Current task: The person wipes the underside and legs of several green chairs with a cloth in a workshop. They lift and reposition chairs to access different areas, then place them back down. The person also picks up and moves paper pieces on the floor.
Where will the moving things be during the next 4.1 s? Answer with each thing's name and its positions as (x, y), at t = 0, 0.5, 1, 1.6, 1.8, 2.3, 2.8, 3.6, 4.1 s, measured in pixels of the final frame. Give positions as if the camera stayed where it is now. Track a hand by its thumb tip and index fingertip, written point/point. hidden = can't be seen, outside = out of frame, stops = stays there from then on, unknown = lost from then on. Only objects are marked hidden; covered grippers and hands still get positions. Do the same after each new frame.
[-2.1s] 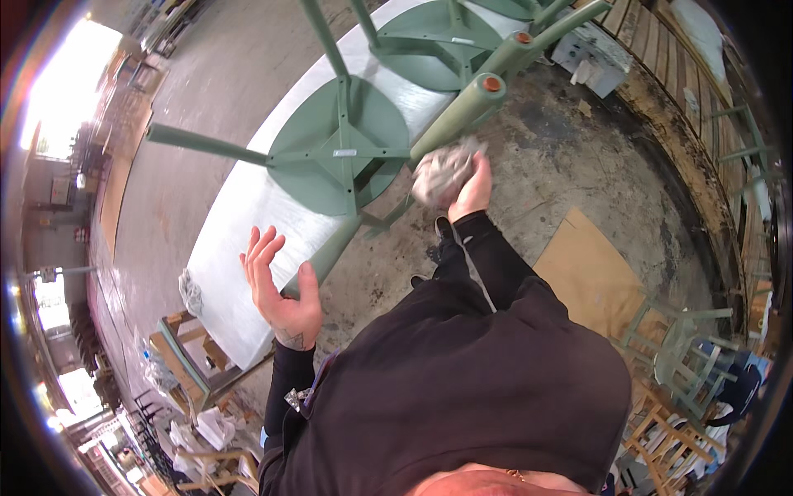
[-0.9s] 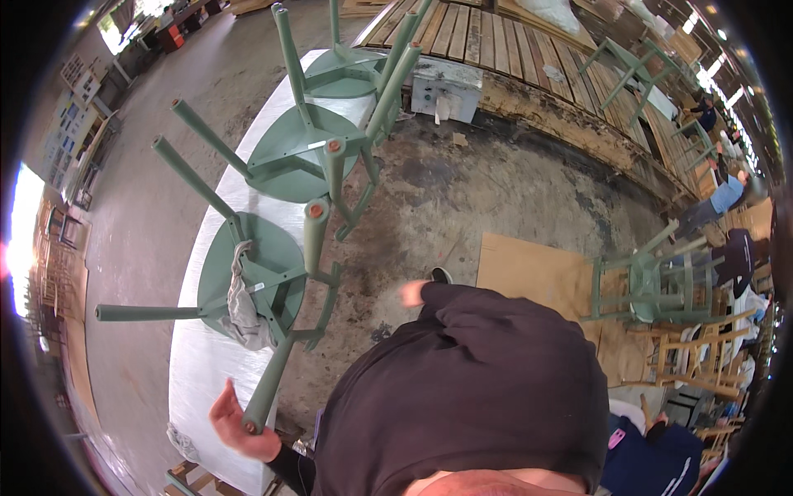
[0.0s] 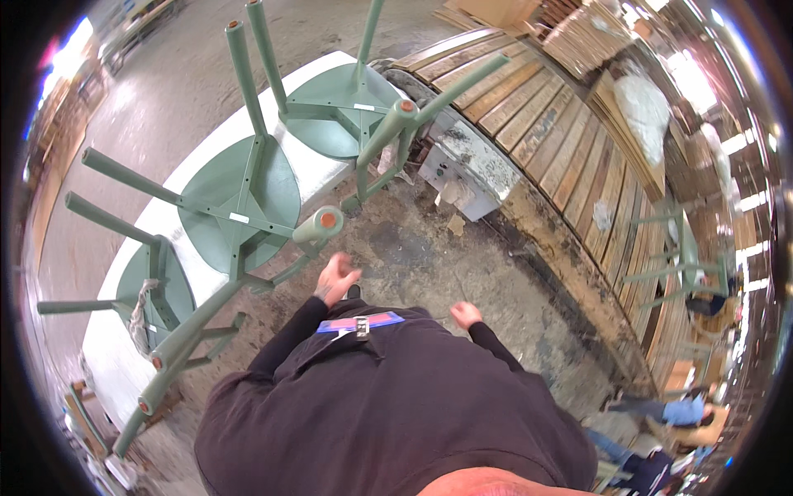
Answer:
green chair: (342, 113) (361, 101) (360, 84) (374, 54) (459, 23) (624, 84) (622, 98) (612, 84) (610, 95)
left hand: (361, 274)/(349, 258) (387, 112)/(378, 112) (453, 21)/(431, 14) (378, 174)/(374, 178) (373, 70)/(340, 79) (671, 72)/(672, 60) (665, 109)/(666, 97) (651, 103)/(651, 95) (470, 299)/(471, 310)
right hand: (446, 309)/(451, 313) (494, 212)/(495, 208) (387, 94)/(377, 92) (445, 16)/(448, 17) (542, 16)/(539, 18) (610, 127)/(611, 114) (599, 139)/(597, 122) (590, 136)/(585, 122) (514, 210)/(522, 217)

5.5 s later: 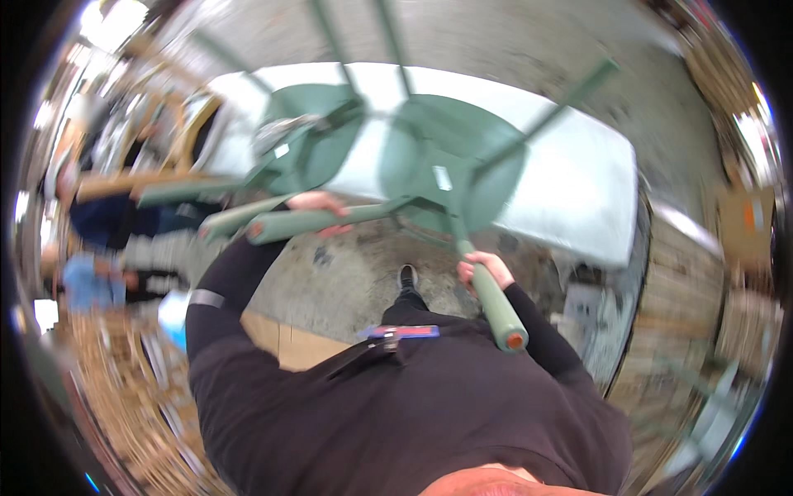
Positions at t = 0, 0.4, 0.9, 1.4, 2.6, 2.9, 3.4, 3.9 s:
grey cloth rag: (283, 130) (283, 130) (283, 130) (283, 130) (268, 148) (268, 132) (350, 226) (273, 230)
green chair: (451, 165) (512, 196) (592, 203) stops
left hand: (355, 210)/(355, 231) (427, 259)/(428, 268) (575, 261)/(568, 266) (481, 273)/(489, 279) (241, 284)/(243, 287) (193, 221)/(202, 222) (199, 169)/(211, 191) (189, 187)/(201, 199)
right hand: (473, 251)/(472, 261) (553, 289)/(546, 295) (643, 280)/(631, 287) (571, 323)/(576, 319) (277, 153)/(268, 135) (280, 106)/(278, 103) (325, 197)/(333, 201) (280, 193)/(280, 205)

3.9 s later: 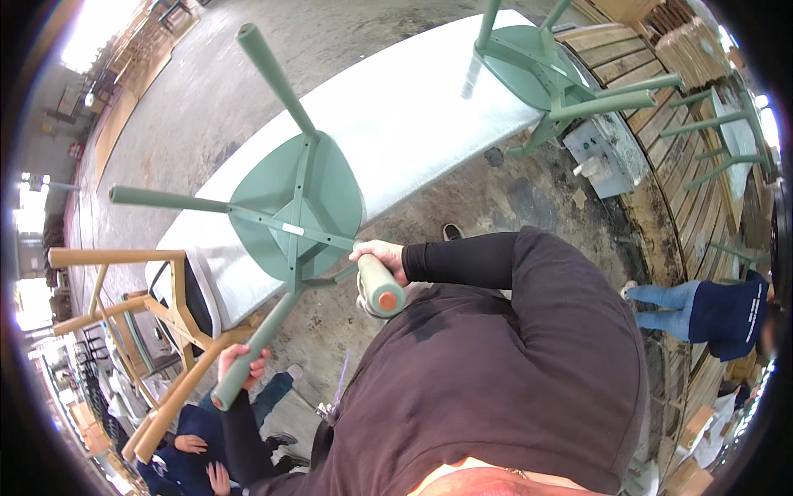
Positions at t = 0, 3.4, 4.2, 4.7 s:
left hand: (244, 346)/(266, 346) (545, 330)/(544, 320) (595, 398)/(601, 392) (592, 414)/(589, 411)
right hand: (351, 255)/(353, 270) (386, 365)/(385, 350) (422, 422)/(416, 414) (523, 488)/(518, 485)

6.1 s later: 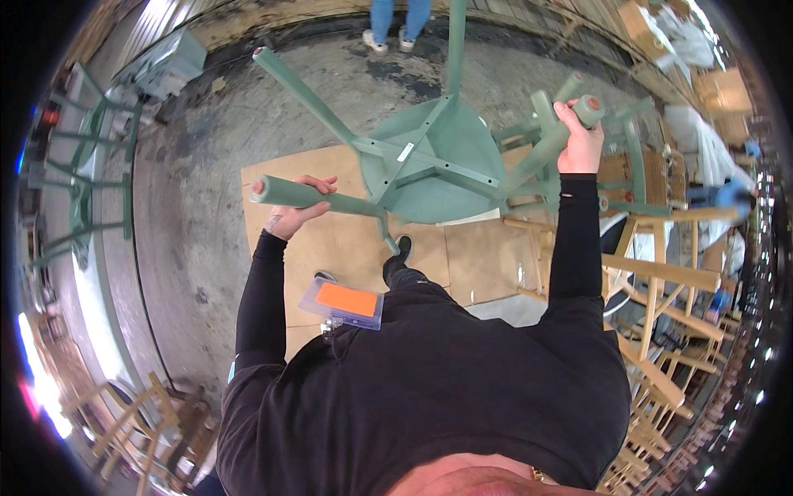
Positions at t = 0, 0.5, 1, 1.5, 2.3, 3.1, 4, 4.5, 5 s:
green chair: (430, 164) (241, 234) (155, 269) (157, 222) (89, 336) (71, 326) (75, 317) (77, 310) (80, 300)
left hand: (326, 208)/(324, 195) (183, 286)/(129, 296) (204, 363)/(195, 360) (121, 348)/(123, 348) (118, 412)/(123, 416) (82, 366)/(84, 371) (97, 358)/(101, 351) (93, 353)/(97, 349) (88, 357)/(94, 345)
right hand: (559, 104)/(574, 103) (65, 161)/(62, 116) unknown

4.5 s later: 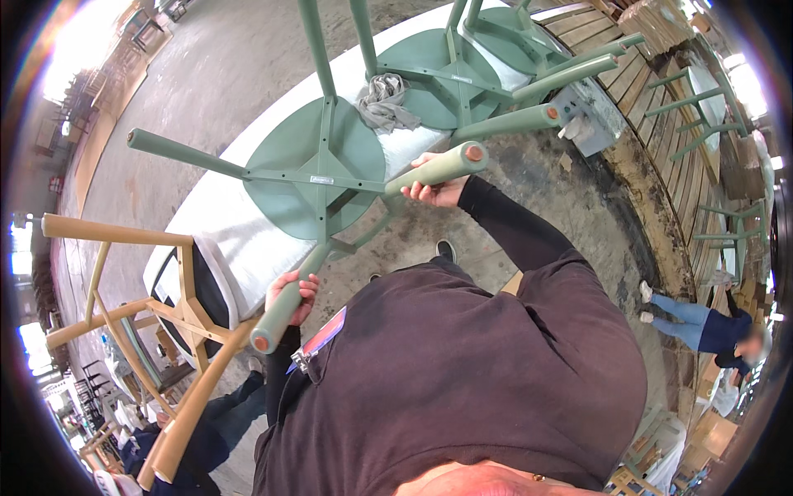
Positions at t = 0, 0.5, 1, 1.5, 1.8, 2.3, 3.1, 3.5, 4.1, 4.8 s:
grey cloth rag: (385, 102) (385, 102) (385, 102) (385, 102) (385, 102) (385, 102) (390, 97) (373, 83) (567, 245) (296, 344)
left hand: (293, 272)/(309, 275) (280, 271)/(311, 267) (413, 206)/(407, 212) (430, 212)/(426, 214) (427, 206)/(424, 207) (361, 187)/(355, 178) (407, 119)/(399, 117) (367, 52)/(365, 57) (576, 277)/(571, 270) (234, 326)/(198, 309)
right hand: (414, 163)/(402, 187) (395, 165)/(394, 175) (497, 212)/(495, 221) (507, 313)/(507, 317) (518, 271)/(517, 268) (529, 251)/(530, 251) (517, 298)/(515, 306) (511, 260)/(509, 260) (596, 256)/(559, 154) (291, 346)/(259, 330)

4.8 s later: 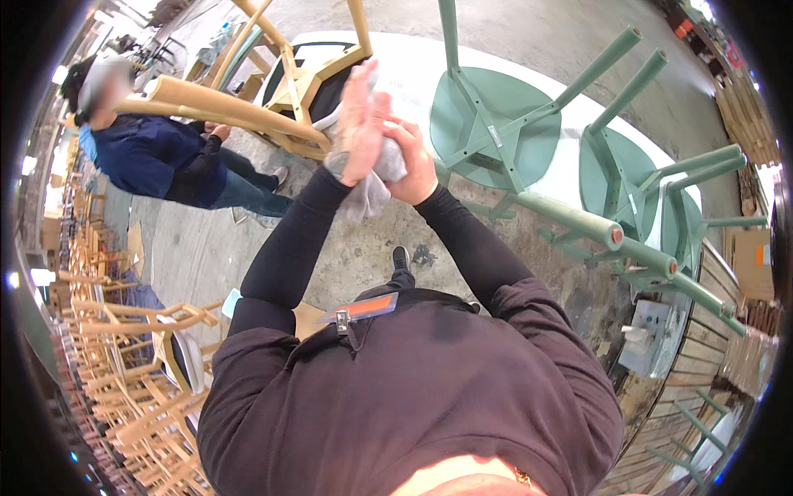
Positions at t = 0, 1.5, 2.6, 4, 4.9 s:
grey cloth rag: (374, 167) (417, 181) (467, 186) (585, 230) (576, 250)
left hand: (388, 89)/(375, 57) (405, 116)/(402, 85) (381, 186)/(402, 182) (577, 257)/(612, 216) (588, 243)/(599, 217)
right hand: (367, 164)/(381, 121) (410, 186)/(405, 152) (453, 203)/(469, 158) (623, 210)/(635, 176) (613, 213)/(618, 179)

